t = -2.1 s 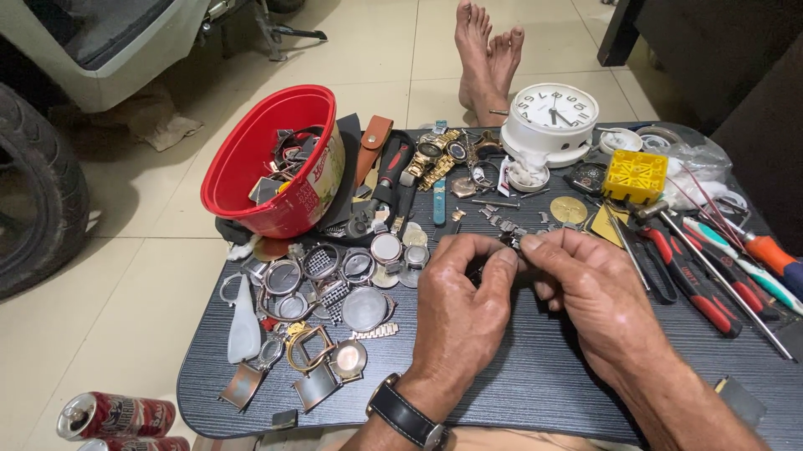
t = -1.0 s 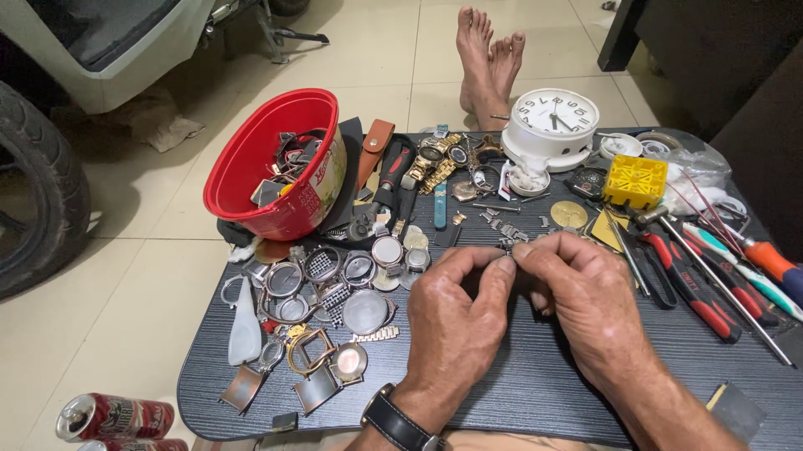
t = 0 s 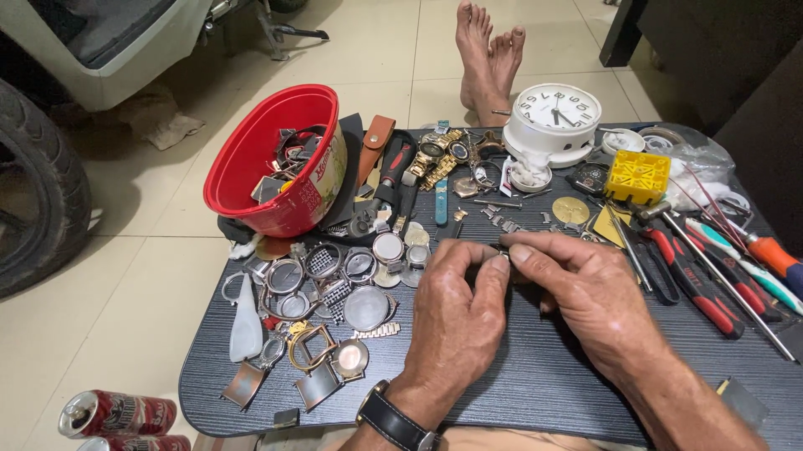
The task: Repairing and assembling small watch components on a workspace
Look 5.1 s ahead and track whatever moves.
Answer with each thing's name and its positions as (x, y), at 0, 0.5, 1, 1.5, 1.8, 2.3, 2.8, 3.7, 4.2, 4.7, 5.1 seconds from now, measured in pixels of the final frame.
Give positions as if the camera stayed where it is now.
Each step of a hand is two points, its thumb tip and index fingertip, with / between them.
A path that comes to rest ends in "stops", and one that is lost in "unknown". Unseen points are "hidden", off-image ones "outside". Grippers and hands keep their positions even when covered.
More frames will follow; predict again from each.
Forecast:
dark metal-link wristwatch: (507, 259) (505, 255) (499, 265) (483, 272) stops
left hand: (498, 266)/(497, 273) (501, 265)/(505, 274) (498, 268)/(500, 283) (480, 260)/(486, 269) (477, 257)/(490, 264) (476, 253)/(488, 257) stops
right hand: (518, 259)/(502, 246) (522, 258)/(507, 248) (514, 269)/(507, 248) (529, 279)/(528, 267) (516, 275)/(514, 265) (523, 263)/(526, 249) (504, 267)/(494, 249) (498, 249)/(494, 237) (491, 259)/(488, 252) (507, 268)/(513, 244) (503, 260)/(520, 237)

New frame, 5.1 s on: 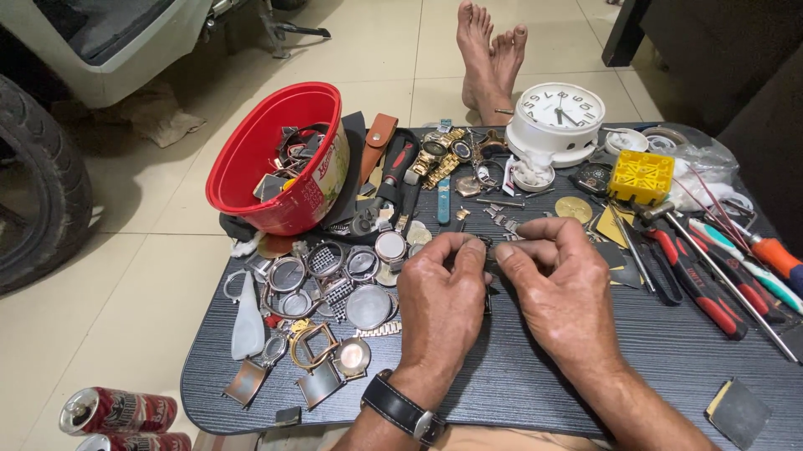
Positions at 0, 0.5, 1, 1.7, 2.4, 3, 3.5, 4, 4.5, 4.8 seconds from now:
right hand: (505, 259)/(523, 235) (506, 261)/(520, 237) (533, 255)/(509, 238) (519, 259)/(496, 242) (516, 257)/(508, 249) (509, 286)/(495, 262) (521, 261)/(521, 245) (518, 259)/(515, 250) (495, 259)/(494, 249) (503, 258)/(500, 251)

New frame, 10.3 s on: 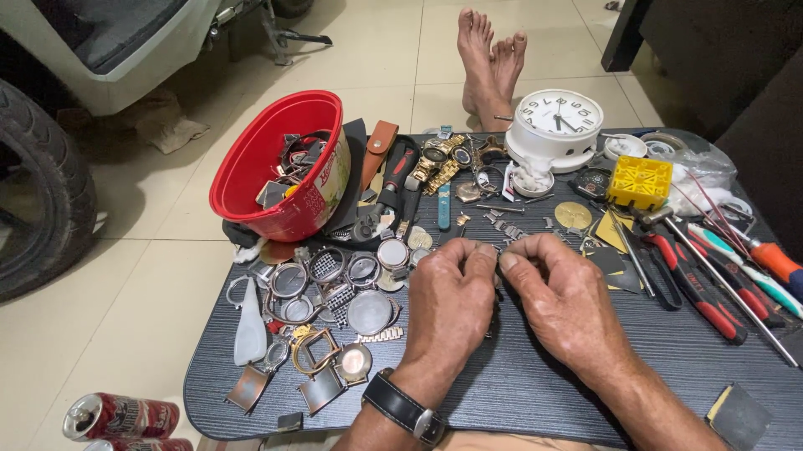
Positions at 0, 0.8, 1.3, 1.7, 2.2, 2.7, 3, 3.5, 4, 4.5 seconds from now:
dark metal-link wristwatch: (498, 279) (496, 290) (495, 291) (496, 291) (496, 293) (496, 293) (494, 290) (495, 296) (485, 308) (503, 321)
left hand: (486, 252)/(495, 275) (487, 258)/(500, 281) (484, 260)/(499, 282) (478, 264)/(501, 272) (481, 261)/(502, 275) (484, 261)/(493, 286) (483, 258)/(492, 285) (478, 267)/(494, 287) (482, 250)/(494, 272) (492, 268)/(497, 270)
right hand: (512, 266)/(507, 267) (507, 270)/(498, 253) (510, 268)/(496, 253) (511, 268)/(498, 254) (510, 271)/(497, 256) (512, 270)/(502, 258) (512, 274)/(499, 257) (511, 272)/(500, 258) (498, 280)/(493, 244) (512, 279)/(509, 265)

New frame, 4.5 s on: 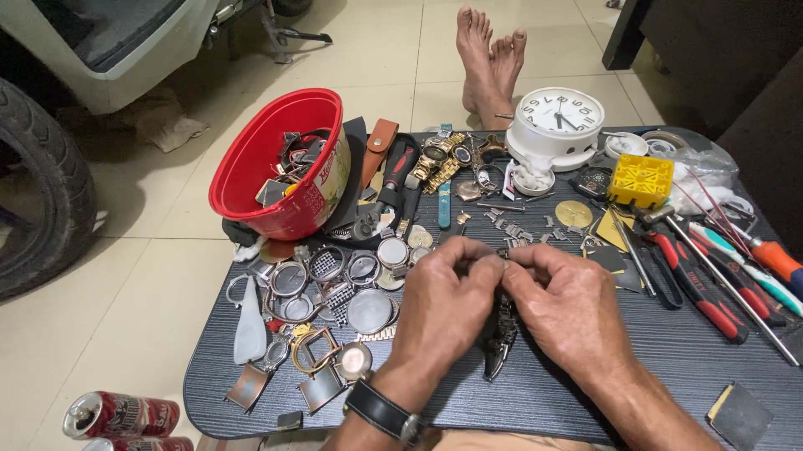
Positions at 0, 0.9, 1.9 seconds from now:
small steel hammer: (723, 282) (723, 282) (680, 237)
right hand: (512, 277)/(509, 263) (615, 242)/(624, 229) (677, 244)/(692, 235)

